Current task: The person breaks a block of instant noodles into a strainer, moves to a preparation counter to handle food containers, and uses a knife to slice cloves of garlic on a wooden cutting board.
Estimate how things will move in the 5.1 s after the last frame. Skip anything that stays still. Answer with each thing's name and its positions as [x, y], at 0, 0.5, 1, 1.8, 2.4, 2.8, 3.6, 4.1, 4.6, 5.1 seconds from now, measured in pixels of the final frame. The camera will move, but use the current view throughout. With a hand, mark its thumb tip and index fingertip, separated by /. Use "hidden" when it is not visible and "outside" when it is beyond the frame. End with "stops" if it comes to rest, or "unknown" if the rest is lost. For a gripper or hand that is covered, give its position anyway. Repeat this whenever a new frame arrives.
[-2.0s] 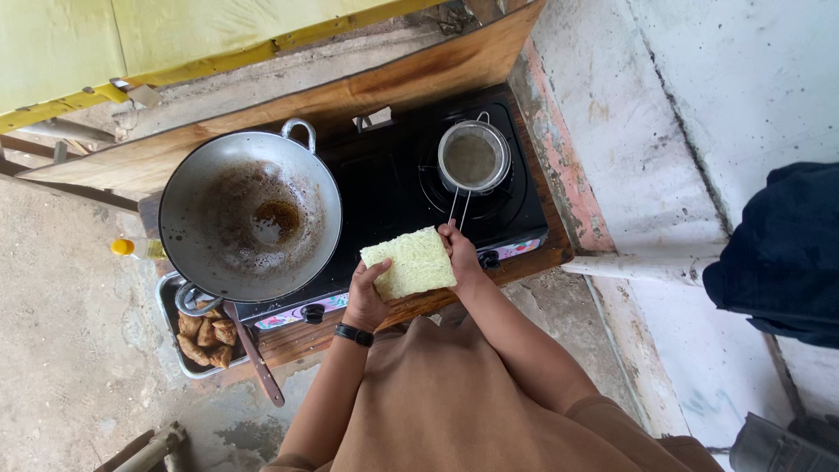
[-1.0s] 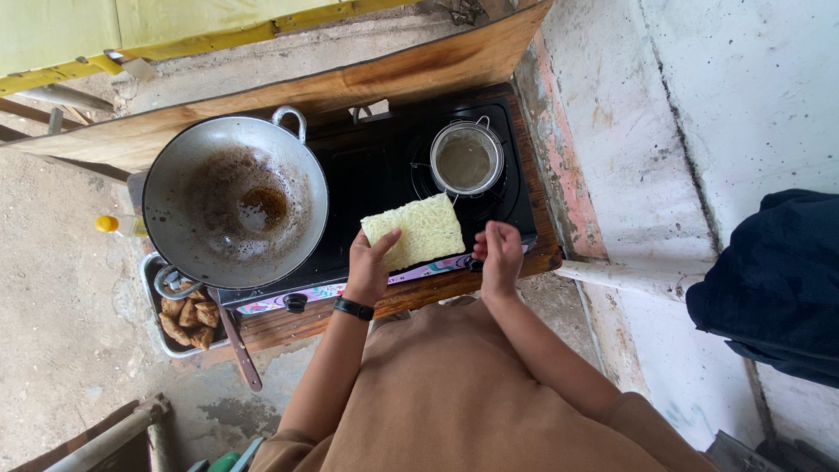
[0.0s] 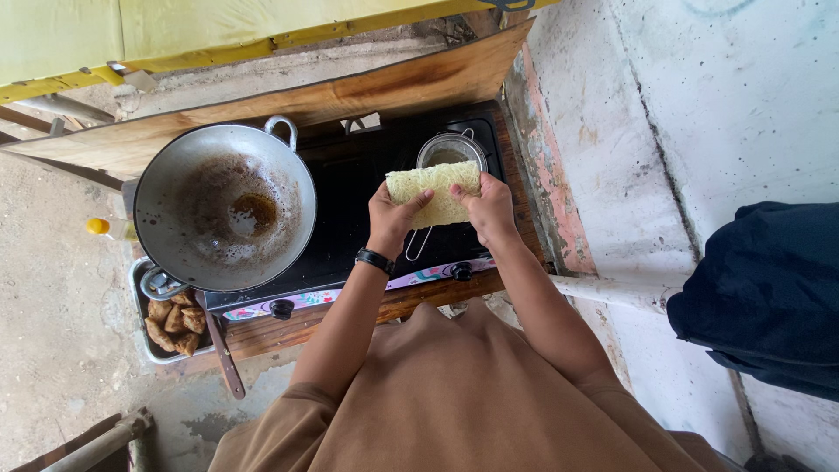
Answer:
pale yellow dried noodle block: [434, 193] [445, 167] [447, 159] [447, 154] [446, 154] [449, 154] [436, 163] [410, 165] [410, 173] [417, 170]
left hand: [430, 192]/[415, 181] [443, 164]/[426, 155] [444, 157]/[428, 148] [445, 151]/[428, 144] [443, 152]/[427, 146] [446, 154]/[430, 148] [439, 155]/[421, 154] [407, 157]/[391, 155] [405, 165]/[391, 162] [413, 163]/[400, 158]
right hand: [451, 186]/[456, 183] [463, 158]/[465, 152] [465, 151]/[468, 148] [465, 145]/[469, 144] [463, 145]/[469, 144] [465, 146]/[472, 145] [471, 135]/[479, 135] [470, 147]/[477, 141] [485, 132]/[477, 124] [467, 140]/[465, 138]

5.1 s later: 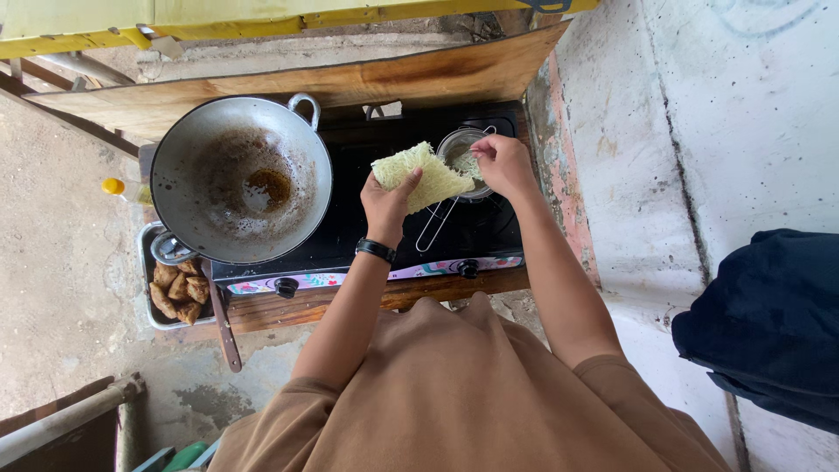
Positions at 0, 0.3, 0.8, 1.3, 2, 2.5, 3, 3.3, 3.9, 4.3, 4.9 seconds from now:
pale yellow dried noodle block: [419, 177] [422, 174] [422, 171] [402, 170] [403, 175] [423, 178] [447, 175] [449, 169] [448, 167] [448, 166] [441, 163]
left hand: [417, 170]/[403, 163] [420, 169]/[407, 162] [423, 168]/[407, 161] [411, 164]/[394, 161] [410, 172]/[395, 165] [426, 175]/[418, 167] [453, 173]/[443, 166] [448, 165]/[439, 156] [449, 161]/[437, 157] [446, 160]/[434, 161] [448, 165]/[433, 169]
right hand: [474, 149]/[471, 146] [451, 178]/[448, 174] [440, 176]/[454, 169] [466, 165]/[479, 164] [473, 183]/[483, 165] [467, 163]/[465, 161] [449, 178]/[456, 168] [447, 167]/[458, 155] stops

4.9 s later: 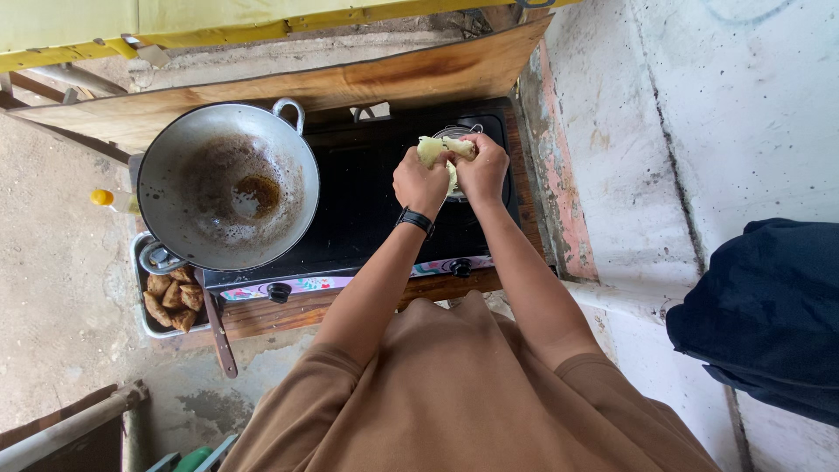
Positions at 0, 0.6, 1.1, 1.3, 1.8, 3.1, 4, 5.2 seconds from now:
pale yellow dried noodle block: [438, 153] [421, 170] [420, 171] [420, 172] [428, 165] [428, 138] [432, 139] [449, 144]
left hand: [445, 155]/[430, 160] [430, 155]/[423, 158] [428, 157]/[419, 163] [428, 159]/[421, 165] [426, 152]/[426, 150] [438, 138]/[425, 135] [441, 140]/[427, 137] [444, 133]/[436, 146]
right hand: [450, 152]/[459, 143] [483, 147]/[481, 131] [478, 152]/[472, 143] [467, 153]/[463, 148] [463, 146]/[457, 145] [438, 153]/[442, 149] [449, 162]/[449, 147] [455, 158]/[462, 155]

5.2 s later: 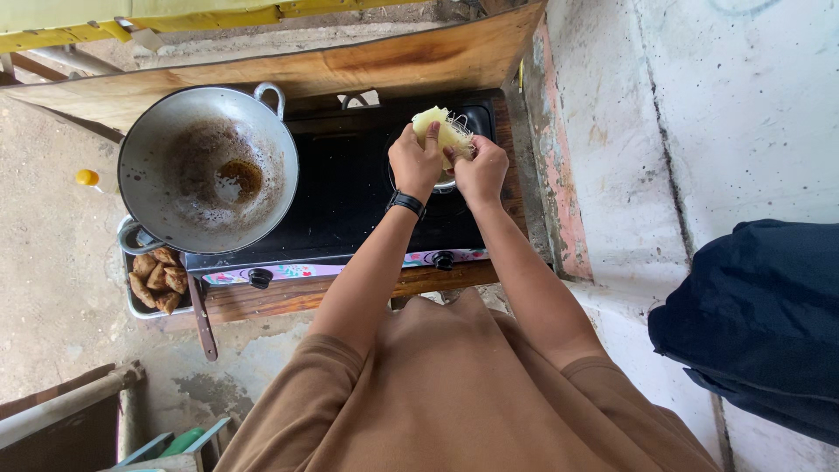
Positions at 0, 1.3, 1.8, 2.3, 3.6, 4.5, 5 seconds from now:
pale yellow dried noodle block: [440, 134] [481, 142] [468, 149] [444, 140] [485, 134] [438, 137] [437, 134]
left hand: [436, 122]/[428, 135] [429, 162]/[430, 153] [430, 152]/[422, 146] [435, 143]/[431, 143] [419, 145]/[409, 144] [430, 163]/[427, 159] [427, 170]/[429, 159]
right hand: [448, 147]/[455, 145] [480, 142]/[490, 136] [473, 147]/[476, 145] [443, 145]/[445, 142] [484, 138]/[490, 131] [449, 139]/[445, 129] [448, 135]/[444, 128]

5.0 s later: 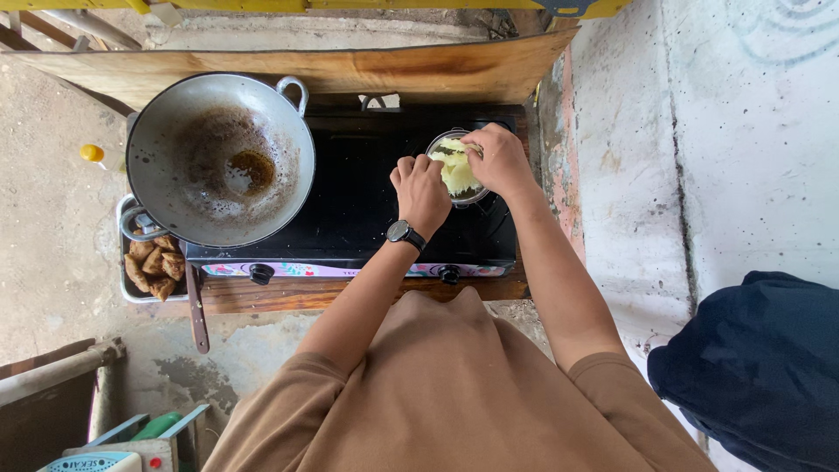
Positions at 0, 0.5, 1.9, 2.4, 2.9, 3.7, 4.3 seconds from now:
pale yellow dried noodle block: [455, 147] [461, 164] [453, 171] [447, 175] [450, 174] [482, 167] [482, 167]
metal mesh strainer with wire handle: [459, 167] [459, 167] [463, 176] [455, 177] [460, 179] [477, 188] [697, 245]
left hand: [436, 180]/[440, 169] [429, 182]/[430, 172] [423, 233]/[415, 231] [420, 233]/[413, 234] [426, 233]/[417, 233] [431, 246]/[412, 231] [547, 308]/[543, 272]
right hand: [466, 150]/[464, 142] [477, 157]/[481, 145] [466, 186]/[439, 164] [462, 193]/[438, 170] [464, 195]/[441, 171] [523, 209]/[534, 183] [521, 266]/[492, 261]

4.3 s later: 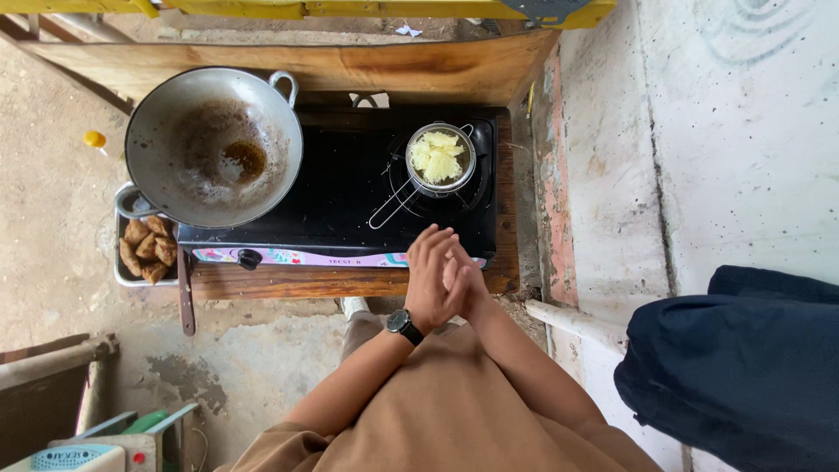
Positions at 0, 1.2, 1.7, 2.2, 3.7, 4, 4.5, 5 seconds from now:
left hand: [463, 269]/[453, 237] [484, 435]/[468, 389] outside outside outside outside outside outside
right hand: [456, 242]/[432, 242] outside [513, 402]/[468, 393] outside outside outside outside outside

